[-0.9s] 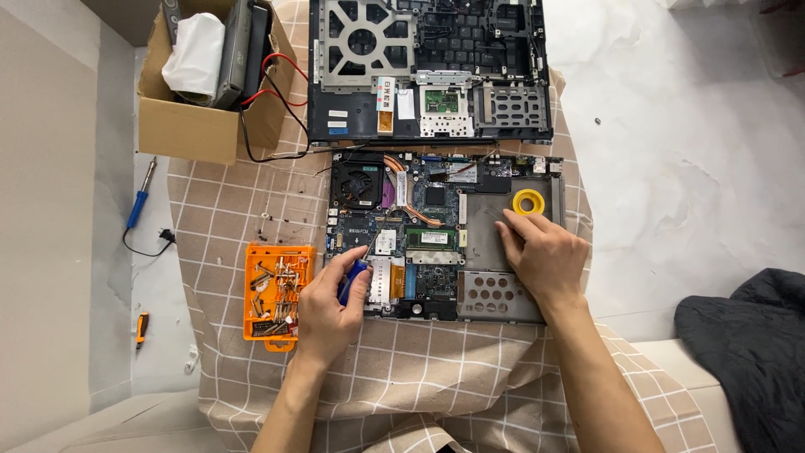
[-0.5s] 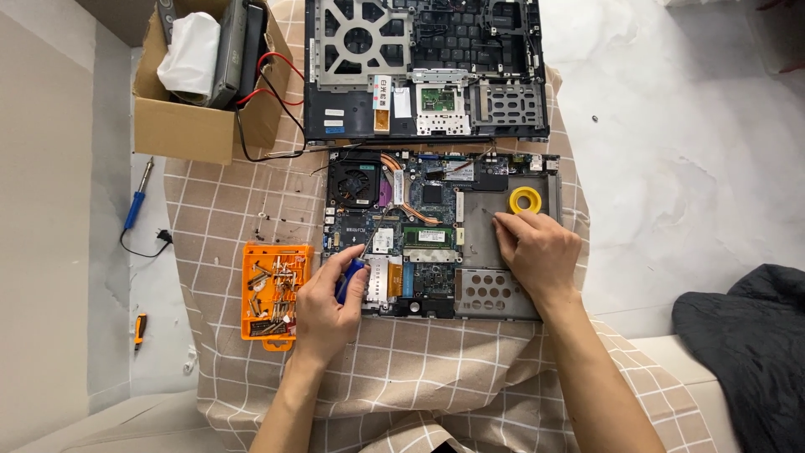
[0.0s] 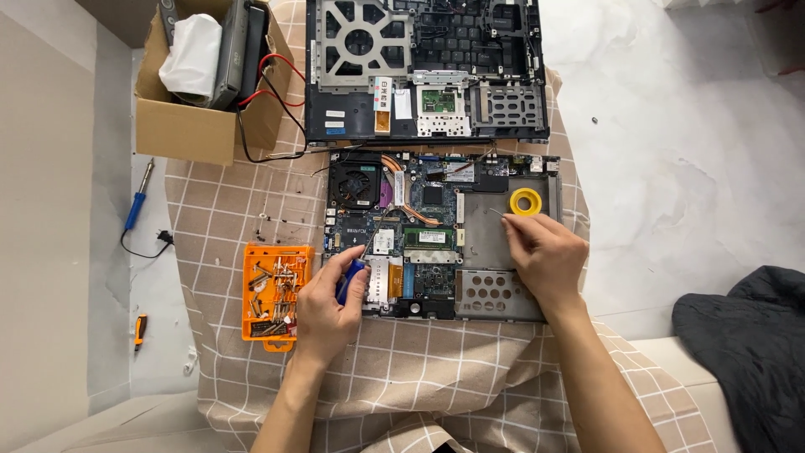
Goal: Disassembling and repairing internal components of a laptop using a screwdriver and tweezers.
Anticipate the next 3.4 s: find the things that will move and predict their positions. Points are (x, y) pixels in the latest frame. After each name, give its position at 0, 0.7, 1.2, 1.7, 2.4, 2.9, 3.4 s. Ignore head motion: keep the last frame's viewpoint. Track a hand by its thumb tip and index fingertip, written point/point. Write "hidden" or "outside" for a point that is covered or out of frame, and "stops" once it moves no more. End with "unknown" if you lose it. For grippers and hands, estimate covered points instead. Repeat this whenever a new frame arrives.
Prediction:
blue-handled screwdriver: (353, 268) (353, 268) (352, 270) (351, 269) (352, 267) (349, 268) (365, 251)
short thin piece of wire: (499, 215) (495, 213) (499, 213) (498, 224) (501, 224) (564, 179) (619, 209)
left hand: (363, 271)/(365, 248) (363, 271)/(364, 248) (362, 271)/(364, 248) (362, 271)/(363, 248) (362, 268)/(363, 247) (360, 271)/(360, 248) (362, 258)/(366, 230)
right hand: (508, 221)/(505, 218) (502, 223)/(503, 216) (508, 217)/(505, 217) (503, 231)/(502, 226) (506, 228)/(503, 225) (569, 192)/(567, 188) (618, 229)/(602, 230)

